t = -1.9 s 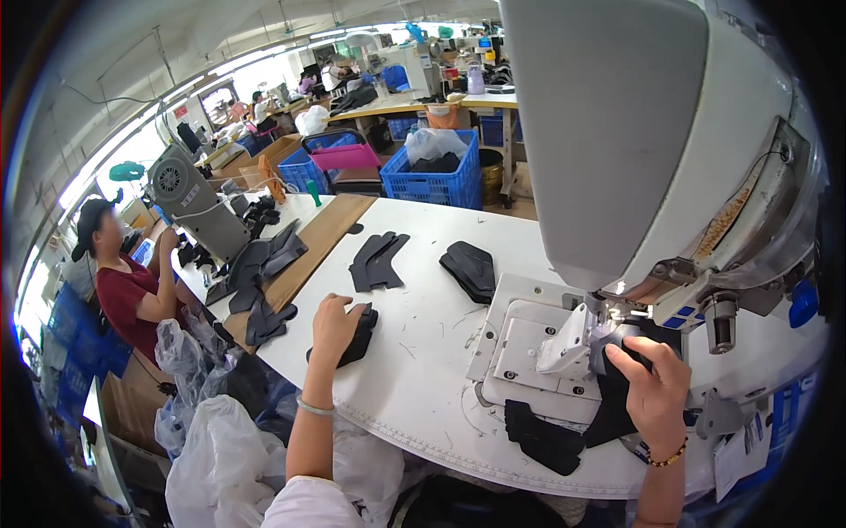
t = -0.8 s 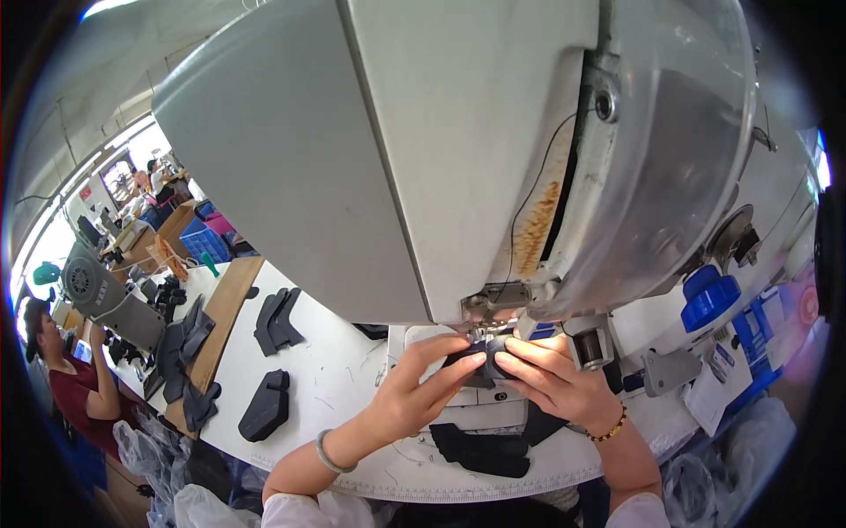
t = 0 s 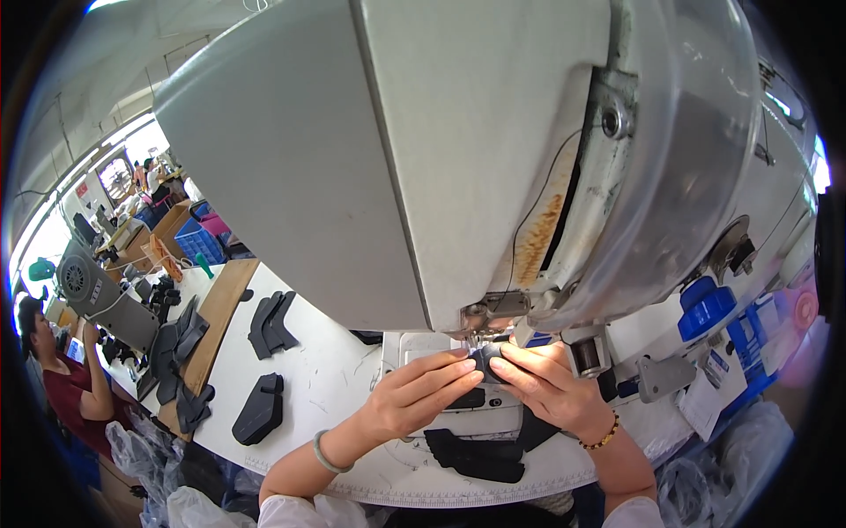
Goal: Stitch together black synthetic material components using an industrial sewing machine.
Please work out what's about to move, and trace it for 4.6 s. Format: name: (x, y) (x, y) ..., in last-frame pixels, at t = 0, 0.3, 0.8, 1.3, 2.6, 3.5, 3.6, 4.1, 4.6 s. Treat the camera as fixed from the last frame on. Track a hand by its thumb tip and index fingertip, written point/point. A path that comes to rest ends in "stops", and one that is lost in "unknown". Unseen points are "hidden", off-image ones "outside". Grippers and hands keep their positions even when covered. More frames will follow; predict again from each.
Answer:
left hand: (452, 385)/(473, 370) (452, 381)/(475, 360) (449, 379)/(471, 356) (454, 382)/(475, 357) (452, 376)/(472, 353) (452, 378)/(473, 355) (451, 377)/(471, 356) (440, 381)/(467, 358) (438, 368)/(457, 349)
right hand: (506, 387)/(497, 366) (497, 383)/(493, 359) (500, 375)/(495, 352) (503, 378)/(497, 358) (498, 377)/(497, 361) (496, 375)/(496, 358) (497, 375)/(497, 359) (504, 377)/(501, 360) (549, 345)/(542, 356)

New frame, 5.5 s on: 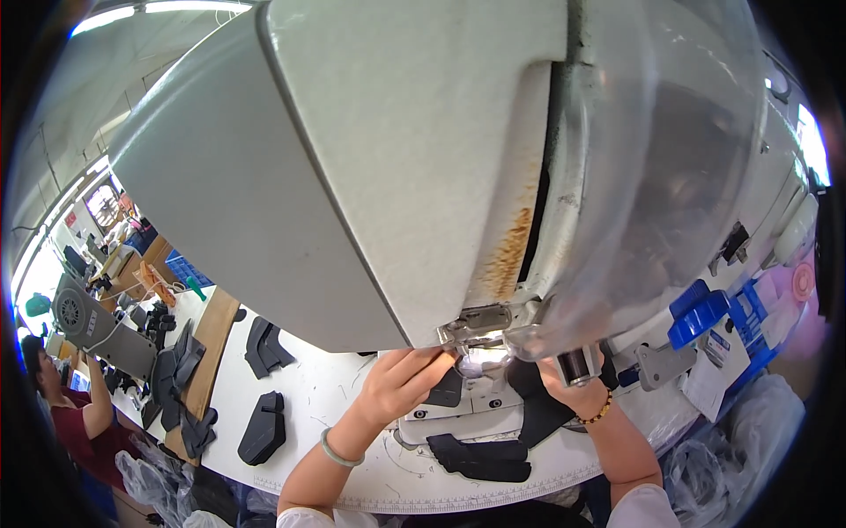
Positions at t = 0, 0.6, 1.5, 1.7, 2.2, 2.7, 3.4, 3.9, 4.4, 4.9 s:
black angled synthetic side piece: (478, 458) (478, 458) (468, 454) (473, 459) (513, 381) (511, 373) (505, 368) (505, 369) (510, 369) (518, 373)
left hand: (433, 372)/(448, 352) (443, 363)/(430, 352) (463, 358)/(456, 354) (462, 358)/(455, 353) (461, 362)/(456, 367) (461, 362)/(453, 367) (460, 348)/(462, 342) (456, 355)/(457, 341) (457, 355)/(458, 340) (471, 415)/(450, 374)
right hand: (525, 365)/(529, 341) (526, 353)/(533, 335) (477, 487)/(485, 465) (483, 481)/(489, 458) (507, 394)/(494, 373) (510, 390)/(494, 371) (506, 389)/(479, 374) (506, 389)/(479, 373) (509, 385)/(481, 367) (503, 395)/(495, 371)

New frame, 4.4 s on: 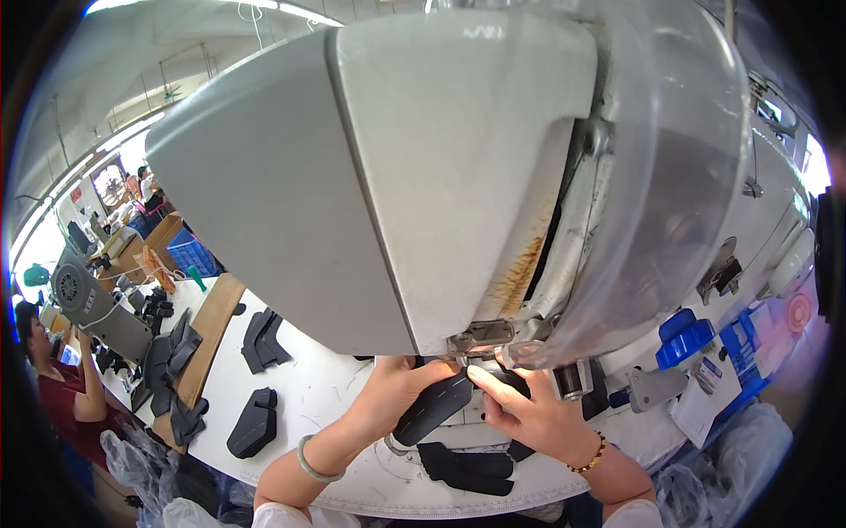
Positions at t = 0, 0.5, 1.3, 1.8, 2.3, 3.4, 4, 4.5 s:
black hexagonal synthetic panel: (434, 407) (440, 403) (434, 403) (422, 389) (427, 384) (433, 380) (422, 374) (428, 372)
black angled synthetic side piece: (504, 383) (512, 388) (505, 393) hidden hidden (486, 427) (487, 429) (474, 439)
left hand: (454, 366)/(456, 352) (463, 425)/(447, 383) (444, 418)/(469, 399) (433, 393)/(453, 372) (437, 395)/(460, 374) (449, 397)/(456, 395) (446, 400)/(461, 399) (434, 395)/(447, 387)
right hand: (501, 399)/(476, 379) (495, 408)/(489, 384) (498, 409)/(495, 391) (501, 399)/(501, 386) (511, 391)/(504, 369) (593, 266)/(597, 257) (563, 240)/(575, 228) (559, 371)/(565, 341)

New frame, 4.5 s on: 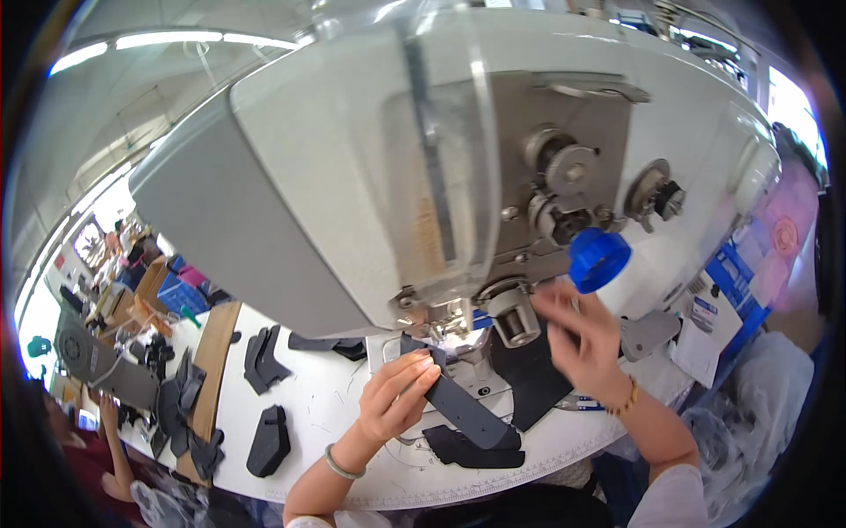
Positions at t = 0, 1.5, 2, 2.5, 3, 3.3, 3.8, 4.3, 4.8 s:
black hexagonal synthetic panel: (415, 356) (419, 352) (421, 354) (424, 353) (428, 350) (426, 349) (415, 355) (436, 355) (453, 386)
black angled synthetic side piece: (469, 413) (488, 383) (491, 386) (490, 388) (489, 384) (490, 386) (500, 382) (494, 389) (481, 385)
left hand: (426, 378)/(434, 367) (431, 373)/(446, 356) (425, 379)/(445, 353) (422, 377)/(444, 354) (429, 372)/(444, 352) (431, 373)/(446, 353) (440, 376)/(453, 360) (438, 376)/(449, 354) (431, 382)/(445, 355)
right hand: (541, 333)/(539, 302) (500, 381)/(473, 354) (507, 381)/(509, 370) (506, 390)/(495, 380) (502, 387)/(492, 375) (498, 379)/(472, 355) (505, 374)/(480, 353) (536, 363)/(502, 352) (512, 373)/(476, 355)

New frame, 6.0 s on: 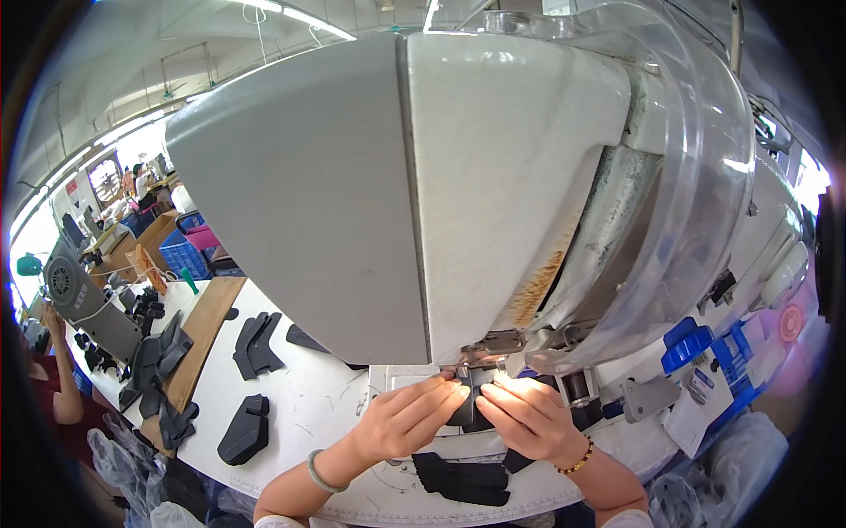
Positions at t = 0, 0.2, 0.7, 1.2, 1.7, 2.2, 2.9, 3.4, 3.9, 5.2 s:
black hexagonal synthetic panel: (461, 411) (461, 404) (463, 407) (467, 394) (464, 389) (466, 390) (460, 379) (463, 388) (447, 383) (320, 198)
black angled synthetic side piece: (482, 412) (482, 404) (481, 405) (480, 394) (476, 389) (478, 390) (476, 381) (474, 389) hidden (271, 206)
left hand: (438, 405)/(459, 386) (438, 407)/(458, 381) (427, 412)/(457, 390) (437, 400)/(458, 380) (435, 395)/(455, 375) (431, 400)/(455, 381) (457, 369)/(457, 390) (453, 379)/(459, 391) (446, 365)/(450, 378) (272, 169)/(289, 168)
right hand: (497, 411)/(484, 402) (496, 406)/(485, 398) (495, 411)/(483, 403) (497, 404)/(483, 393) (498, 394)/(484, 381) (491, 400)/(486, 391) (504, 394)/(486, 384) (511, 400)/(491, 389) (514, 389)/(486, 374) (567, 353)/(573, 337)

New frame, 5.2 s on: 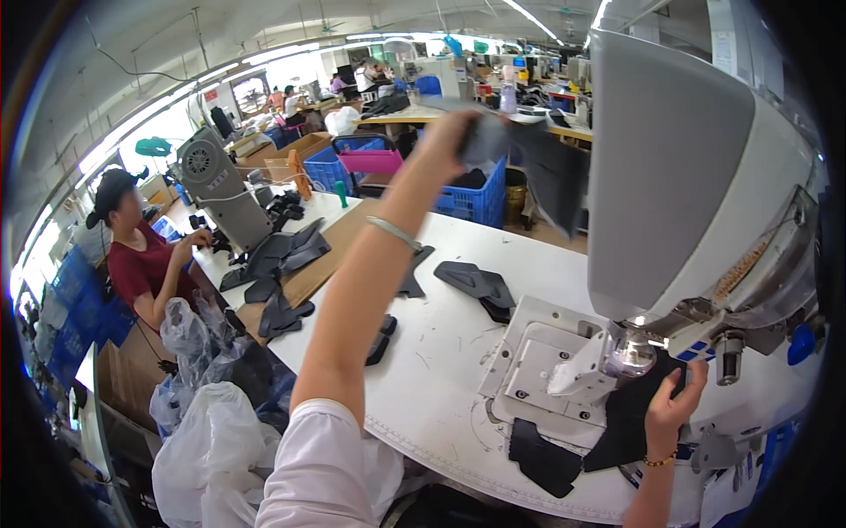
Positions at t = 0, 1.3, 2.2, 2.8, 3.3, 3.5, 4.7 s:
black hexagonal synthetic panel: (522, 152) (284, 303) (287, 311) stops
black angled synthetic side piece: (562, 185) (261, 281) (241, 292) stops
black angled synthetic side piece: (478, 143) (292, 317) (292, 310) stops
stitched black multi-panel assembly: (303, 247) (303, 247) (303, 247) (328, 248) (323, 233) (333, 240) (342, 278)
stitched black multi-panel assembly: (264, 259) (264, 259) (272, 256) (267, 255) (286, 255) (289, 248) (300, 237)
left hand: (480, 111)/(495, 116) (274, 286)/(270, 292) (295, 263)/(288, 274) (271, 266)/(259, 280) (273, 273)/(265, 283) (263, 262)/(260, 267) (273, 250)/(273, 251)
right hand: (677, 376)/(689, 361) (526, 424)/(509, 421) (399, 296)/(385, 274) (352, 248)/(374, 243) (339, 251)/(352, 244) (342, 263)/(354, 258) (346, 286)/(359, 274)

